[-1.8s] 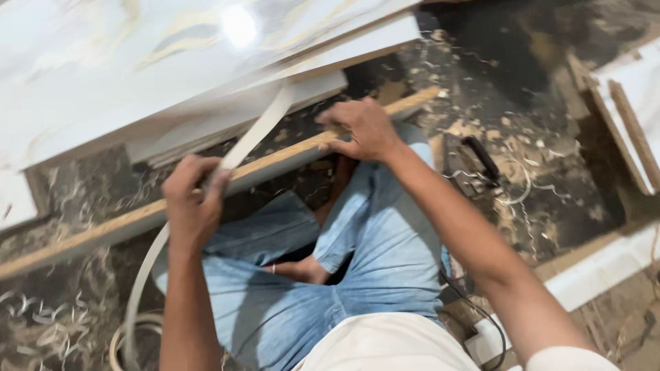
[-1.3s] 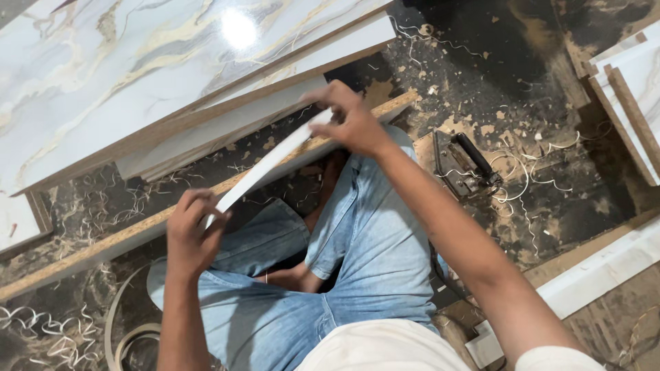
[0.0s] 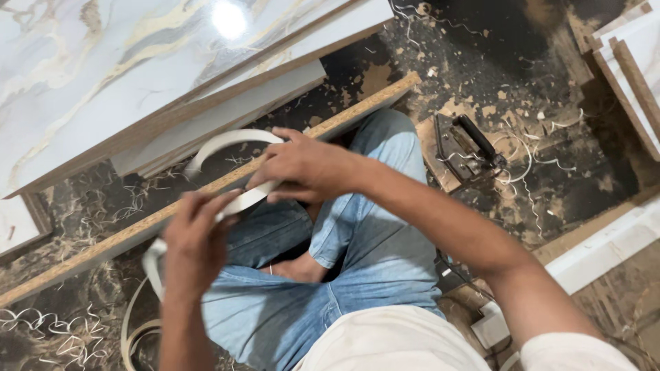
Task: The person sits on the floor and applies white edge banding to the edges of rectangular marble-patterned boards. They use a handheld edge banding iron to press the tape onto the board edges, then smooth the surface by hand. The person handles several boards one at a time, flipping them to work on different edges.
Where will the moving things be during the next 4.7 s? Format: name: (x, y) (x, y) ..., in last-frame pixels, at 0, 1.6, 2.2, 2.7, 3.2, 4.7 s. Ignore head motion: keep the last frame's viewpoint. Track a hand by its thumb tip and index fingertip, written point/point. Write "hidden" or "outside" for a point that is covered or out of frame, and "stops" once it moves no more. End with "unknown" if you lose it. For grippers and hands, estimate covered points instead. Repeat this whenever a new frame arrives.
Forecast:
white edge banding strip: (243, 201) (297, 146) (231, 173) (263, 165) (277, 157) (282, 152)
metal electric iron with black handle: (467, 147) (467, 147) (467, 147) (467, 147) (467, 147) (530, 69)
left hand: (223, 218)/(220, 195) (192, 218)/(176, 210) (60, 283)/(41, 272) (121, 270)/(86, 243) (451, 62)/(447, 59) (448, 55)/(438, 64)
right hand: (272, 195)/(254, 176) (459, 62)/(454, 51) unknown

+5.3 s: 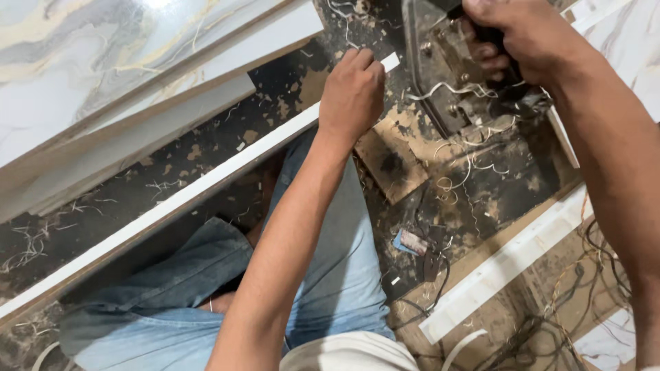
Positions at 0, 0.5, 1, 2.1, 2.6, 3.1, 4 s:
white edge banding strip: (206, 182) (193, 188) (187, 190) (143, 227) (85, 269) (66, 274) (67, 277)
metal electric iron with black handle: (459, 64) (425, 65) (404, 65) (304, 130) (199, 199) (158, 222) (232, 177)
left hand: (377, 77)/(374, 83) (357, 87)/(361, 78) (355, 92)/(338, 92) (271, 154)/(254, 155) (183, 213)/(163, 216) (156, 227)/(138, 219) (168, 228)/(144, 206)
right hand: (463, 1)/(467, 36) (418, 7)/(440, 30) (396, 2)/(416, 32) (267, 83)/(308, 110) (153, 164)/(204, 182) (109, 186)/(162, 207) (204, 124)/(245, 151)

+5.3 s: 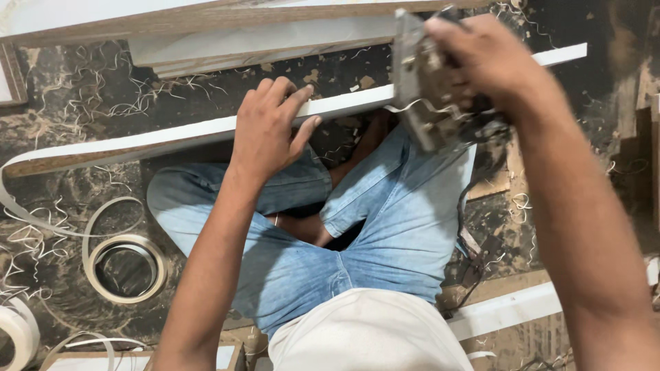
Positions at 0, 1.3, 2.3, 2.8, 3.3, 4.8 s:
white edge banding strip: (227, 126) (319, 114) (331, 110) (332, 111) (271, 119) (144, 140)
metal electric iron with black handle: (435, 82) (487, 78) (588, 58) (578, 58) (444, 86) (360, 95)
left hand: (317, 120)/(311, 92) (313, 121)/(306, 108) (468, 93)/(471, 58) (501, 85)/(489, 76) (366, 108)/(350, 98) (246, 131)/(228, 116)
right hand: (436, 24)/(441, 68) (497, 26)/(501, 65) outside/(620, 27) outside/(600, 31) (426, 35)/(457, 75) (358, 48)/(377, 77)

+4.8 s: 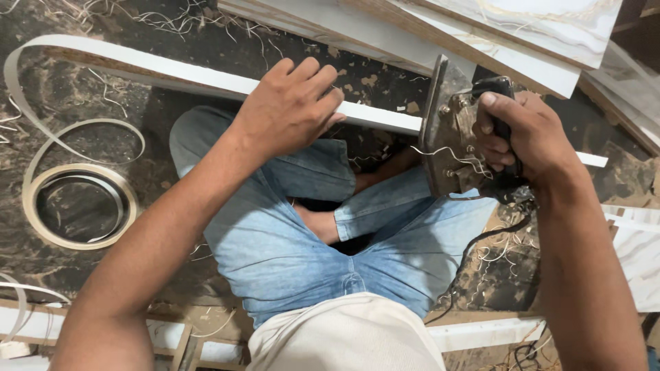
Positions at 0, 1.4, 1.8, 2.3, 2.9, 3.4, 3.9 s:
white edge banding strip: (232, 83) (153, 50) (94, 37) (121, 33) (60, 66) (86, 17) (104, 24)
metal electric iron with black handle: (466, 134) (188, 75) (119, 60) (102, 59) (52, 43) (50, 44) (90, 47)
left hand: (341, 119)/(331, 98) (141, 61)/(110, 36) (85, 43)/(63, 26) (103, 28)/(113, 18) (100, 24)/(120, 18) (90, 29)/(95, 2) (105, 44)/(110, 26)
right hand: (488, 96)/(490, 127) outside/(193, 50) outside/(107, 27) outside/(91, 22) outside outside outside/(86, 13)

